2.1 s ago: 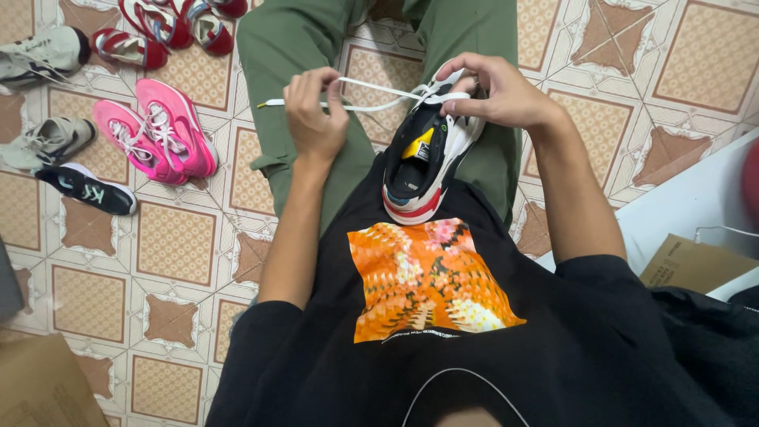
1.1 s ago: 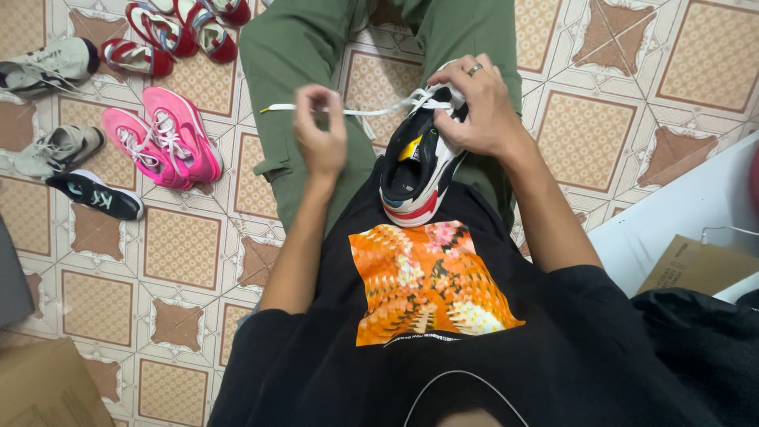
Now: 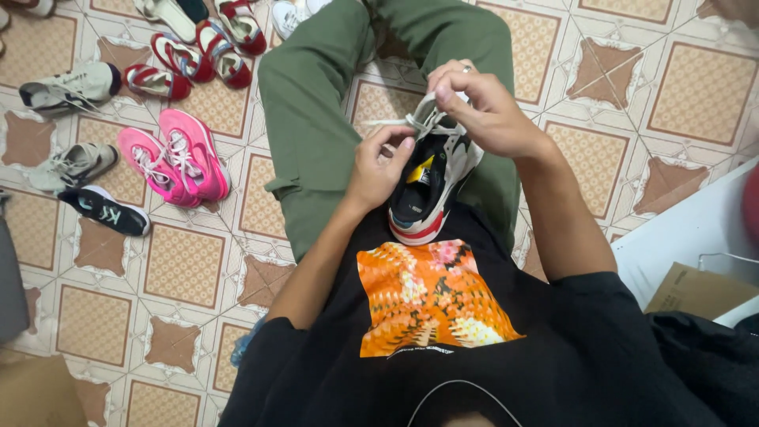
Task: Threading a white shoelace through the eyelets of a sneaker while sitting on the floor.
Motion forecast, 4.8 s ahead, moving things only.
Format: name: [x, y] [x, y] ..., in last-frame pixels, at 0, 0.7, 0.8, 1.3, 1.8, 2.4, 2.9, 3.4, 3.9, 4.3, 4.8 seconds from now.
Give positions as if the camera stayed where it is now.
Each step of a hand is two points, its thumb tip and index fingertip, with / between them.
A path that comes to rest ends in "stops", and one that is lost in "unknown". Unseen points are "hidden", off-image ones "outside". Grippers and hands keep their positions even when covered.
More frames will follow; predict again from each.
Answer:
white, black and red sneaker: [433, 170] [444, 180] [449, 178] [449, 178] [449, 178] [441, 171] [441, 171] [445, 165] stops
white shoelace: [425, 116] [543, 150] [545, 148] [485, 167] [438, 183] [420, 143] [459, 141] [469, 137] [469, 137] [473, 139] [475, 140]
left hand: [410, 146]/[413, 136] [441, 129]/[452, 117] [437, 116]/[447, 103] [442, 164]/[432, 157] [445, 336]/[431, 331] [369, 172]/[378, 194] [451, 146]/[447, 151] [458, 142]/[452, 148] [460, 141]/[452, 145] [463, 146]/[456, 149] [466, 152]/[457, 152]
right hand: [437, 95]/[439, 110] outside/[730, 225] outside/[744, 243] [612, 207]/[594, 206] [487, 249]/[484, 237] [442, 155]/[449, 151] [473, 169]/[471, 150] [485, 167]/[479, 142] [488, 170]/[480, 145] [489, 175]/[484, 144] [491, 178]/[485, 144]

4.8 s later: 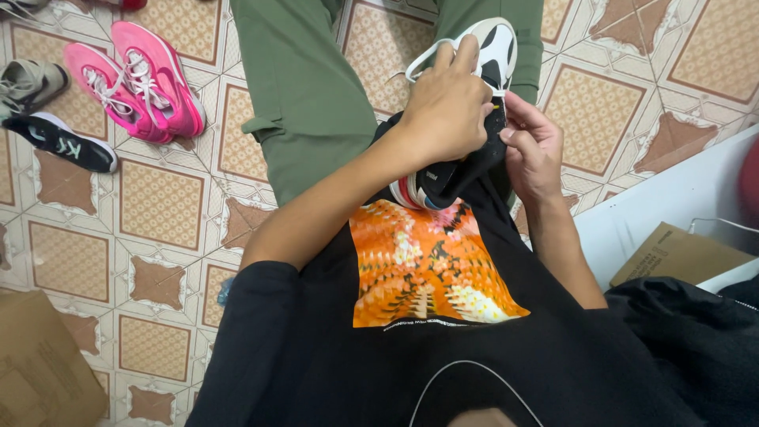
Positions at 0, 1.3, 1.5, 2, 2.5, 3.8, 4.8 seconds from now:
white, black and red sneaker: [460, 119] [476, 123] [472, 123] [464, 126] [466, 129] [454, 142] [451, 141]
white shoelace: [496, 93] [487, 98] [487, 99] [495, 96] [500, 98] [541, 124] [490, 106]
left hand: [484, 108]/[474, 106] [477, 95]/[475, 102] [478, 100]/[474, 107] [479, 99]/[477, 105] [486, 102]/[475, 109] [461, 106]/[462, 97] [441, 121]/[442, 107]
right hand: [507, 138]/[506, 97] [464, 137]/[492, 107] [465, 141]/[498, 108] [465, 138]/[505, 91] [507, 107]/[507, 105] unknown

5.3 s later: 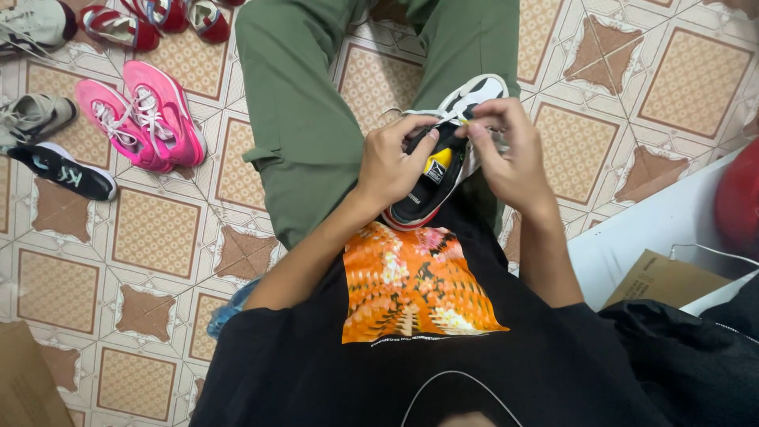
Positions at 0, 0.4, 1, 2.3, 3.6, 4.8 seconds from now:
white shoelace: [448, 115] [444, 115] [440, 113] [434, 114] [441, 114] [431, 106]
left hand: [433, 135]/[437, 124] [428, 130]/[436, 118] [428, 128]/[434, 115] [426, 105]/[428, 105] [417, 123]/[430, 107] [367, 76]/[367, 71]
right hand: [477, 126]/[479, 110] [450, 128]/[454, 125] [447, 127]/[448, 124] [443, 122]/[434, 110] [460, 122]/[453, 103] [471, 113]/[479, 88]

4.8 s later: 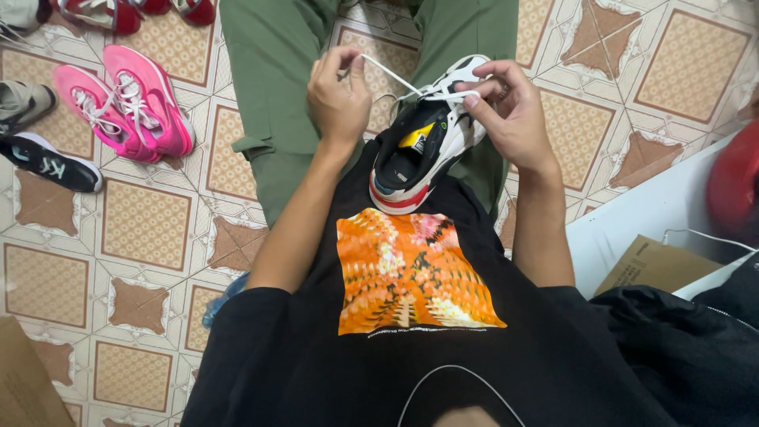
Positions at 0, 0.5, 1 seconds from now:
left hand: [357, 62]/[357, 56] [319, 46]/[319, 43] [380, 69]/[387, 57]
right hand: [467, 101]/[475, 75] [456, 104]/[463, 80] [457, 103]/[456, 80]

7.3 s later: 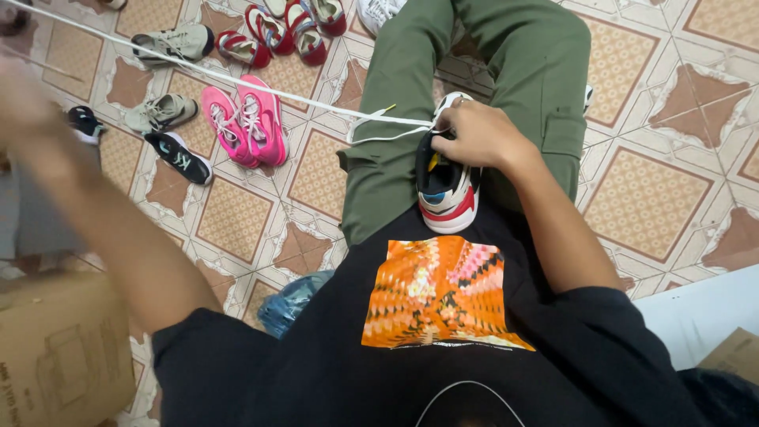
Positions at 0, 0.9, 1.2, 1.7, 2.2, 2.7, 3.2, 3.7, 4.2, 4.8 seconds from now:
white shoelace: [356, 115] [436, 116] [449, 116] [460, 117] [468, 120] [473, 120] [483, 122] [495, 114] [478, 125] [445, 116]
left hand: [53, 29]/outside [422, 147]/[418, 134] [418, 149]/[416, 135] [420, 152]/[419, 139] [424, 153]/[423, 139] [432, 142]/[428, 133] [429, 120]/[422, 124] [447, 126]/[457, 113] [452, 120]/[453, 117] [431, 114]/[431, 112]
right hand: [438, 139]/[445, 131] [479, 112]/[484, 113] [494, 100]/[496, 98] [517, 82]/[508, 84] [535, 85]/[544, 87] [508, 107]/[543, 125] [639, 106]/[593, 137] [667, 84]/[597, 84] [545, 175]/[553, 199] [454, 161]/[468, 142]

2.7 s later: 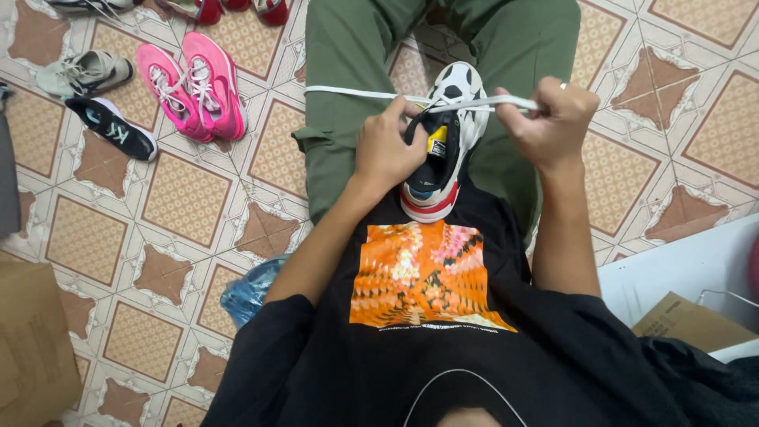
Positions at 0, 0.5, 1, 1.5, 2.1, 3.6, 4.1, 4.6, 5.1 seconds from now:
white shoelace: [460, 104] [469, 107] [484, 100] [467, 110] [431, 99] [438, 96] [407, 99] [460, 117] [454, 117]
left hand: [419, 125]/[415, 116] [416, 102]/[408, 106] [432, 110]/[443, 96] [440, 104]/[441, 100] [417, 95]/[417, 93] [418, 99]/[414, 99] [362, 90]/[356, 84] [439, 135]/[445, 119] [427, 119]/[421, 120]
right hand: [497, 94]/[530, 115] [623, 101]/[575, 129] [661, 79]/[590, 75] [532, 166]/[535, 190] [440, 146]/[455, 128] [450, 139]/[458, 129] [463, 145]/[471, 145] [453, 160]/[462, 156] [457, 157]/[465, 152]

